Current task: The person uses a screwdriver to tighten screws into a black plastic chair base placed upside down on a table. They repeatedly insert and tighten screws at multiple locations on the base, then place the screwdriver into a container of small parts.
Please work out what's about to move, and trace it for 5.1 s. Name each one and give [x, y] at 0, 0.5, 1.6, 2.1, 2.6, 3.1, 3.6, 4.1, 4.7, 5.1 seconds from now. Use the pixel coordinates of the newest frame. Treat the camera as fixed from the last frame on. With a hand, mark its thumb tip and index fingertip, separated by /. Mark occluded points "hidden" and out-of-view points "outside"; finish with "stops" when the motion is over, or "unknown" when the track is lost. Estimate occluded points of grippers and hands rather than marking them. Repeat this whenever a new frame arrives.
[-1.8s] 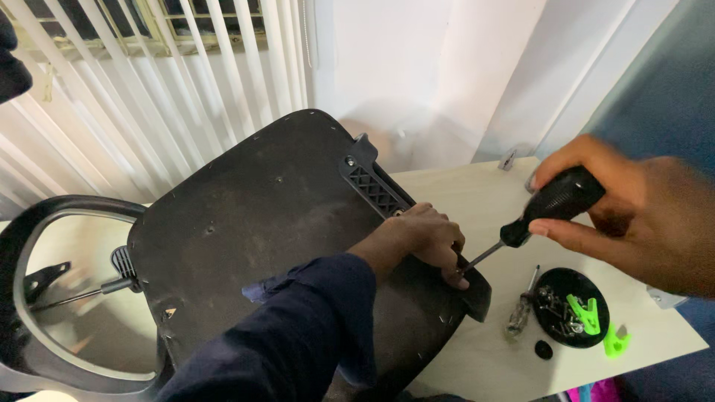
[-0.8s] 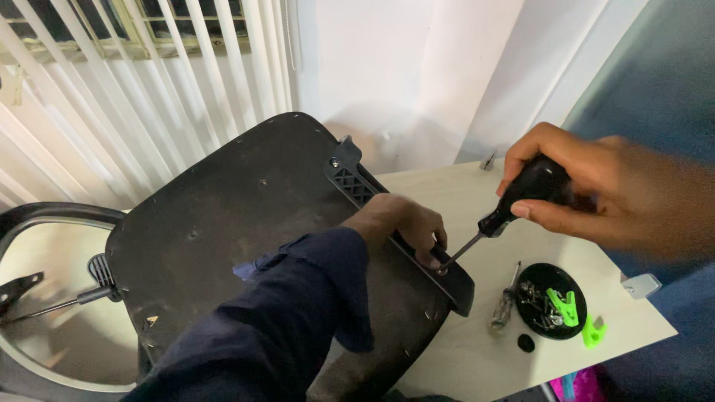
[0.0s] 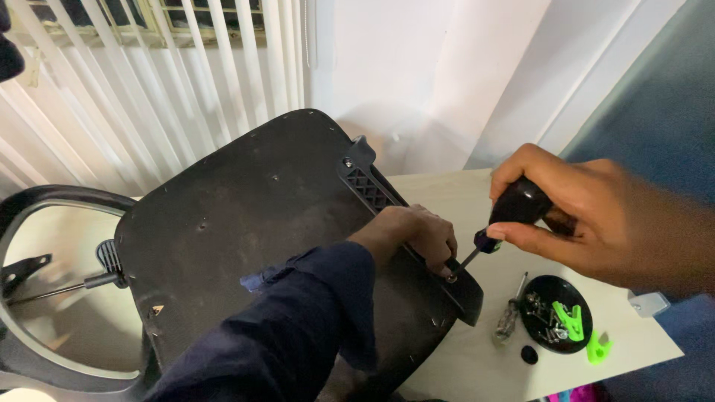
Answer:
black-handled screwdriver: [503, 223] [496, 223] [514, 223] [522, 219] [509, 228] [540, 222] [518, 216] [493, 217] [505, 208] [504, 207]
metal screw: [451, 278] [466, 275] [478, 266] [468, 266] [470, 270] [463, 279] hidden hidden hidden [457, 276]
left hand: [444, 280]/[447, 260] [452, 280]/[457, 261] [450, 280]/[456, 258] [448, 282]/[452, 261] [446, 280]/[456, 261] [447, 281]/[456, 260] [447, 290]/[453, 265] [448, 289]/[453, 263] [445, 295]/[453, 265] [446, 279]/[455, 264]
right hand: [493, 242]/[496, 206] [488, 241]/[481, 209] [499, 249]/[484, 218] [503, 240]/[514, 204] [518, 256]/[512, 221] [544, 235]/[568, 206] [511, 228]/[500, 180] [487, 235]/[486, 186] [502, 215]/[483, 184] [515, 213]/[497, 180]

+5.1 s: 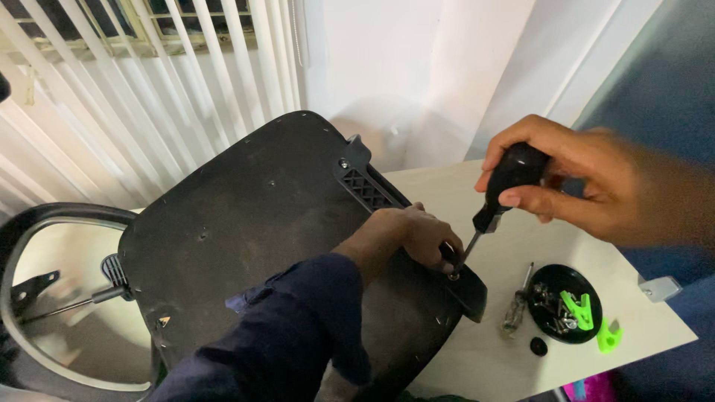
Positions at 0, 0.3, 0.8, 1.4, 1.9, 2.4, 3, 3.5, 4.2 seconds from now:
black-handled screwdriver: [498, 202] [498, 215] [519, 208] [509, 215] [533, 203] [488, 232] [487, 221] [503, 226] [506, 242]
left hand: [447, 275]/[456, 259] [446, 276]/[457, 258] [469, 245]/[442, 250] [468, 245]/[440, 249] [470, 261]/[466, 250] [455, 297]/[451, 277] [458, 292]/[454, 277] [453, 293]/[456, 275] [454, 297]/[455, 281]
right hand: [510, 208]/[490, 175] [503, 232]/[488, 194] [530, 221]/[512, 183] [510, 231]/[504, 189] [522, 185]/[523, 177] [497, 194]/[492, 203] [484, 183]/[480, 187] [526, 167]/[518, 198] [544, 164]/[511, 189]

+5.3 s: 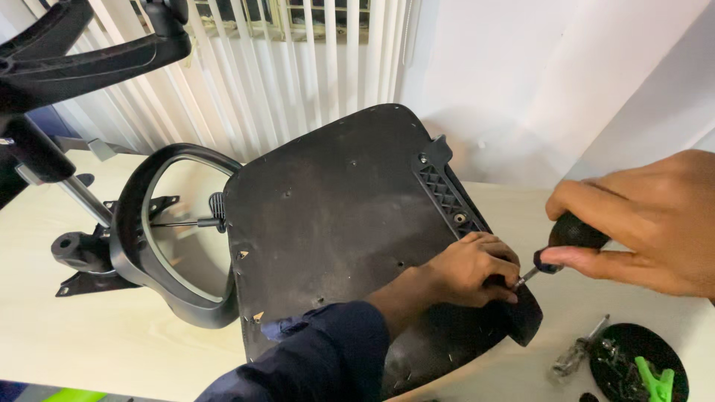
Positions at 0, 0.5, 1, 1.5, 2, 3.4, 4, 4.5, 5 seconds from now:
black-handled screwdriver: [562, 247] [581, 242] [573, 243] [572, 244] [560, 237] [575, 236] [562, 240] stops
left hand: [513, 304]/[508, 289] [513, 302]/[509, 290] [507, 302]/[506, 290] [509, 299]/[511, 286] [507, 299]/[510, 287] [510, 295]/[519, 275] [510, 296]/[520, 277] [509, 297]/[520, 282] [509, 295]/[521, 283]
right hand: [561, 264]/[562, 222] [569, 237]/[617, 222] [581, 258]/[587, 222] [562, 250]/[594, 221] [549, 248]/[562, 218] [558, 249]/[569, 205] [550, 258]/[557, 214] [561, 253]/[562, 212] [564, 253]/[553, 207]

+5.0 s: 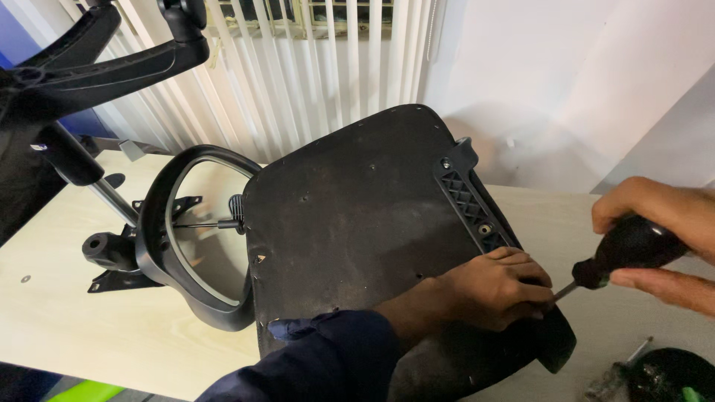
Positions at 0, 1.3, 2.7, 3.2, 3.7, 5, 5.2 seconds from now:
black-handled screwdriver: [609, 262] [611, 245] [627, 250] [615, 259] [625, 261] [636, 250] [654, 227]
left hand: [539, 319]/[553, 305] [538, 318]/[551, 301] [549, 322]/[545, 305] [552, 328]/[538, 312] [551, 327]/[555, 310] [550, 321]/[549, 305] [525, 291]/[524, 281]
right hand: [605, 278]/[593, 226] [591, 248]/[626, 217] [605, 247]/[616, 203] [603, 268]/[606, 224] [612, 273]/[629, 229] [607, 238]/[632, 205] [627, 240]/[662, 212]

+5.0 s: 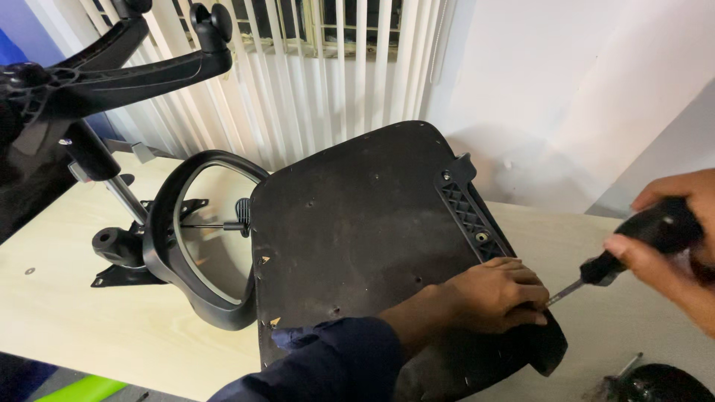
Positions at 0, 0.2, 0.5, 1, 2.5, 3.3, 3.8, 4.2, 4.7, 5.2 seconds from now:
black-handled screwdriver: [622, 255] [639, 234] [565, 329] [560, 325] [690, 369] [673, 360] [712, 377] [693, 373] [667, 372] [669, 369]
metal screw: hidden hidden hidden hidden hidden hidden hidden [678, 371] [665, 378] [678, 391]
left hand: [543, 323]/[543, 309] [520, 294]/[520, 286] [422, 273]/[439, 264] [494, 254]/[491, 219] [651, 380]/[647, 376] [640, 385]/[641, 376] [643, 388]/[647, 382] [676, 377]/[663, 367] [664, 382]/[653, 380] [682, 401]/[659, 396]
right hand: [596, 242]/[619, 213] [615, 245]/[646, 221] [601, 359]/[622, 319] [559, 362]/[567, 370] [676, 396]/outside [670, 390]/[678, 390] [695, 397]/outside [684, 395]/[690, 400] [661, 398]/[676, 393] [663, 396]/[679, 398]

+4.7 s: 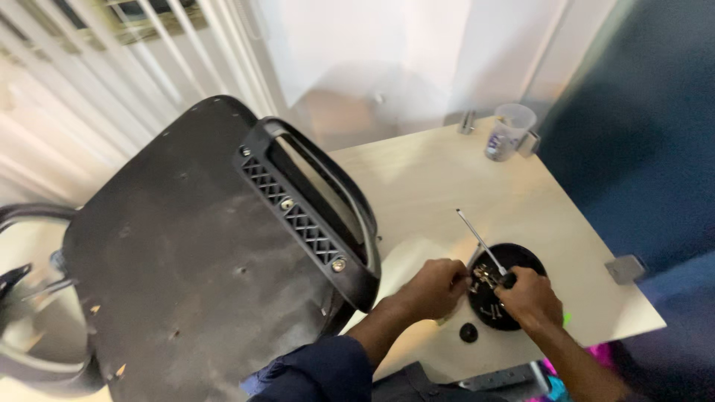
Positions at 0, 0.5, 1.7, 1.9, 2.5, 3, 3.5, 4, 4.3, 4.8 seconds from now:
black-handled screwdriver: [497, 264] [500, 260] [332, 218] [305, 207] [304, 256] [316, 222] [308, 220] [319, 225] [320, 229] [328, 214]
metal screw: [471, 277] [465, 290] [241, 245] [236, 235] [249, 207] [261, 204] [270, 203] [273, 202] [272, 203] [266, 203]
left hand: [469, 282]/[465, 282] [465, 299]/[457, 298] [239, 239]/[239, 238] [236, 235]/[235, 229] [251, 209]/[243, 198] [261, 203]/[259, 196] [271, 204]/[269, 199] [274, 204]/[275, 198] [272, 206]/[275, 197] [274, 208]/[261, 196]
right hand: [494, 289]/[508, 279] [497, 286]/[512, 282] [310, 236]/[321, 238] [289, 224]/[302, 215] [313, 259]/[294, 238] [316, 266]/[308, 229] [311, 260]/[300, 224] [323, 264]/[310, 229] [323, 263]/[310, 229] [334, 257]/[321, 221]

